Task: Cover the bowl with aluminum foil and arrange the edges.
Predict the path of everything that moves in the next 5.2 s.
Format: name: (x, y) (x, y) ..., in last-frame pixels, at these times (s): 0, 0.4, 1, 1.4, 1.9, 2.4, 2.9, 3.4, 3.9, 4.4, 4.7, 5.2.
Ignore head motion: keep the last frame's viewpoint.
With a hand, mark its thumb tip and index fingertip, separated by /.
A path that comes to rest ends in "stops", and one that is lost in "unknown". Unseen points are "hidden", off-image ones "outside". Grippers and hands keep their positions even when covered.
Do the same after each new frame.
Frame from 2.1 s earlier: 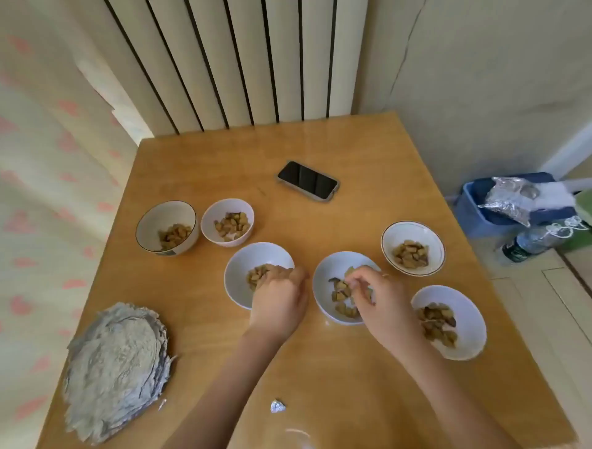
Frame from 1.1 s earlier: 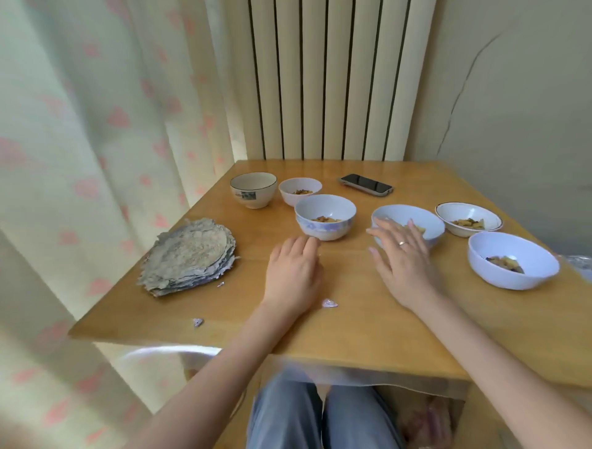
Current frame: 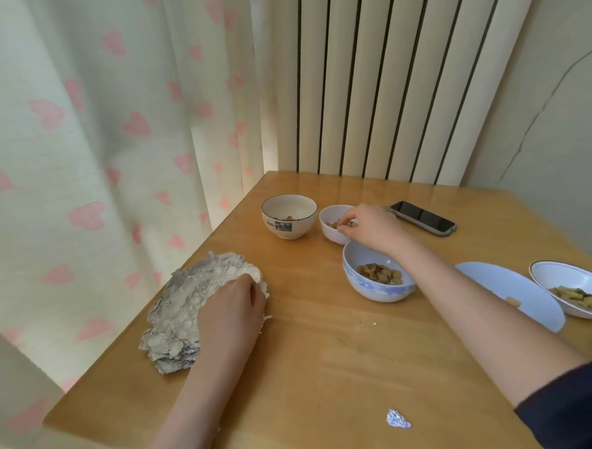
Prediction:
round aluminum foil sheet: (199, 301) (203, 303) (297, 263) (429, 247) outside outside outside (515, 361) (385, 381) (378, 393) (380, 395) (393, 410)
shallow white bowl with dark rim line: (569, 289) (569, 289) (569, 289) (569, 289) (569, 289) (569, 289) (590, 277) (426, 353) hidden hidden hidden hidden
left hand: (253, 280)/(251, 296) (260, 274)/(254, 287) (231, 242)/(247, 249) (311, 240)/(319, 254) (419, 215)/(416, 221) (520, 262)/(521, 262) (537, 251)/(552, 256) (393, 307)/(409, 323) (323, 349)/(342, 369) (338, 383)/(312, 390) (337, 377)/(305, 362) outside/(371, 311)
right hand: (338, 223)/(336, 227) (404, 228)/(390, 225) (321, 257)/(324, 243) (444, 242)/(450, 244) outside outside outside (538, 345)/(542, 330) (412, 353)/(430, 336) (426, 354)/(410, 342) (431, 352)/(412, 335) (384, 349)/(372, 309)

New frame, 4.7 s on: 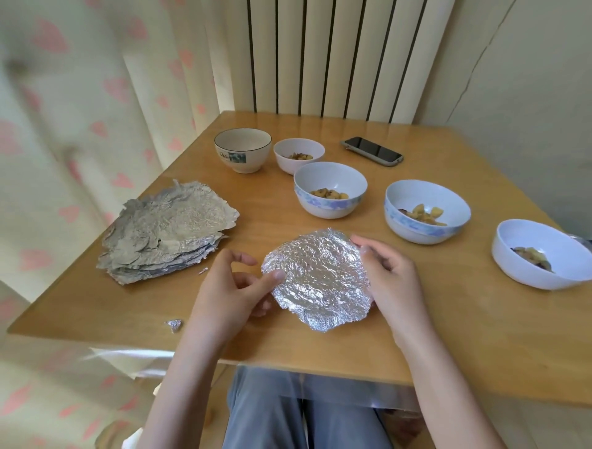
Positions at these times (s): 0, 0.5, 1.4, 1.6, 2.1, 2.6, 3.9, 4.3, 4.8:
round aluminum foil sheet: (319, 279) (324, 280) (330, 281) (327, 284) (328, 285) (320, 279) (336, 275) (334, 273) (327, 273)
left hand: (283, 269)/(257, 263) (362, 327)/(311, 212) (364, 335)/(307, 211) (299, 225)/(281, 194) (310, 227)/(320, 248) (288, 209)/(321, 228) (352, 332)/(335, 222) (363, 286)/(318, 201) (297, 231)/(312, 248)
right hand: (363, 246)/(349, 234) (323, 244)/(314, 214) (342, 242)/(333, 230) (376, 237)/(368, 222) (360, 246)/(353, 276) (364, 243)/(346, 231) (356, 264)/(351, 236) (363, 241)/(351, 233) (335, 228)/(344, 254)

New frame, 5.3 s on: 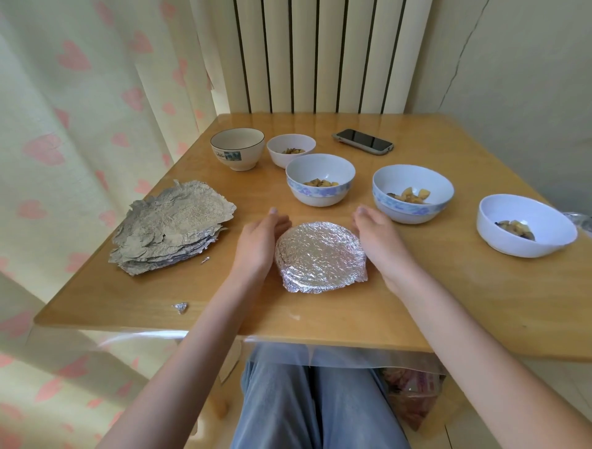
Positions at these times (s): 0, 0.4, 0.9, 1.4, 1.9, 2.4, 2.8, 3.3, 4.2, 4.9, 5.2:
round aluminum foil sheet: (320, 256) (318, 255) (319, 253) (315, 255) (314, 255) (312, 244) (311, 245) (313, 246) (312, 247) (314, 245) (307, 244)
left hand: (275, 209)/(293, 217) (284, 208)/(308, 213) (269, 222)/(286, 222) (301, 200)/(321, 213) (287, 205)/(312, 215) (265, 216)/(285, 208) (280, 187)/(297, 191) (280, 197)/(301, 208) (272, 195)/(293, 209) (280, 193)/(296, 206) (283, 181)/(298, 192)
right hand: (356, 207)/(352, 202) (347, 213)/(328, 218) (338, 202)/(336, 219) (352, 220)/(335, 214) (352, 228)/(338, 222) (318, 207)/(312, 212) (344, 211)/(332, 206) (328, 206)/(310, 214) (338, 212)/(326, 205) (341, 200)/(325, 213) (350, 213)/(339, 215)

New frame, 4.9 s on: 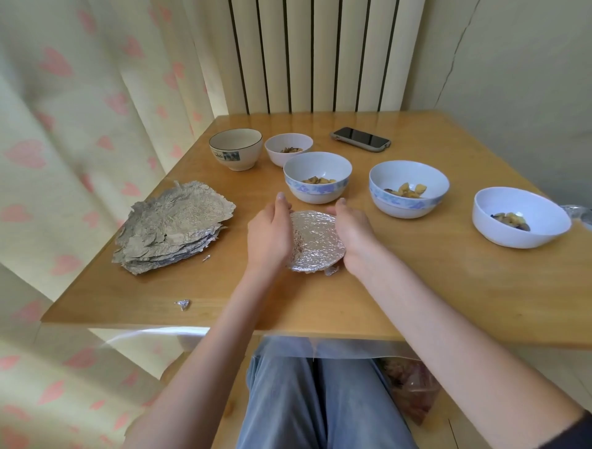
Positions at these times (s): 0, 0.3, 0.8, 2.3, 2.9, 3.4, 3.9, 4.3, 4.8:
round aluminum foil sheet: (313, 241) (305, 241) (305, 239) (292, 237) (284, 236) (284, 236) (283, 235) (292, 236) (305, 236)
left hand: (277, 191)/(294, 204) (280, 178)/(296, 190) (263, 189)/(281, 203) (242, 198)/(272, 214) (241, 197)/(266, 208) (247, 187)/(277, 208) (223, 193)/(251, 208) (247, 186)/(278, 211) (254, 187)/(281, 209)
right hand: (338, 196)/(323, 209) (347, 208)/(336, 211) (342, 193)/(315, 208) (340, 191)/(332, 204) (327, 194)/(312, 203) (326, 209)/(315, 209) (338, 197)/(322, 203) (326, 186)/(305, 200) (345, 180)/(319, 196)

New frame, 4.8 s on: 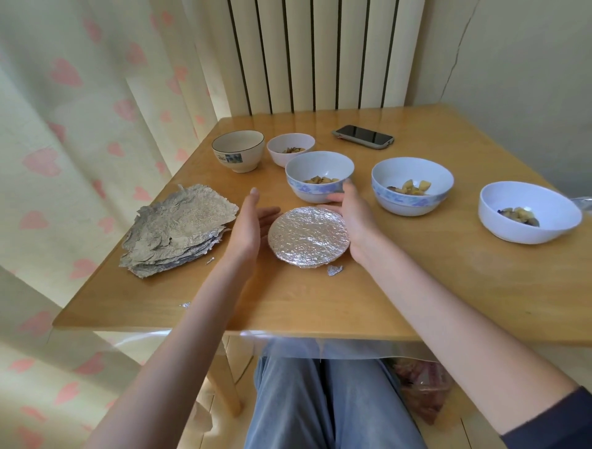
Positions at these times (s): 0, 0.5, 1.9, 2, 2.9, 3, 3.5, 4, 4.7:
round aluminum foil sheet: (308, 236) (308, 234) (303, 226) (302, 226) (320, 235) (317, 235) (316, 233) (315, 236) (321, 233)
shallow white bowl with dark rim line: hidden hidden (304, 235) (303, 235) (320, 240) (317, 240) (317, 240) (317, 242) (323, 241)
left hand: (255, 189)/(284, 210) (265, 188)/(300, 217) (308, 252)/(326, 201) (310, 254)/(327, 198) (346, 275)/(339, 202) (341, 281)/(343, 196) (333, 247)/(336, 202) (354, 250)/(336, 211) (312, 271)/(346, 204)
right hand: (347, 179)/(321, 196) (343, 182)/(315, 200) (314, 244)/(327, 228) (310, 241)/(325, 225) (351, 257)/(349, 248) (354, 261)/(351, 249) (338, 254)/(344, 221) (321, 265)/(337, 214) (322, 258)/(349, 221)

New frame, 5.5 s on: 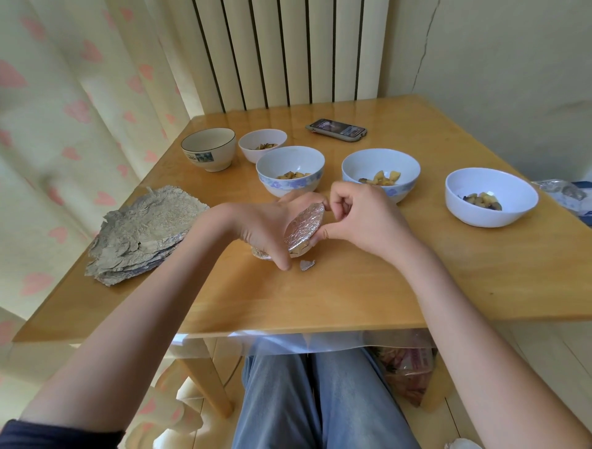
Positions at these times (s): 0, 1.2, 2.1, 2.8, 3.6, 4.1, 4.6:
round aluminum foil sheet: (297, 231) (258, 247) (247, 233) (251, 234) stops
shallow white bowl with dark rim line: (296, 239) (258, 252) (251, 241) (253, 242) (255, 244) stops
left hand: (286, 270)/(330, 208) (286, 276)/(283, 203) (256, 271)/(280, 214) (265, 276)/(288, 207) (263, 283)/(296, 217) (259, 282)/(295, 221) (256, 286)/(299, 216)
right hand: (306, 240)/(342, 217) (302, 266)/(308, 259) (252, 258)/(268, 242) (262, 245)/(283, 243) (276, 242)/(291, 232) (280, 224)/(294, 219) (283, 226)/(282, 222)

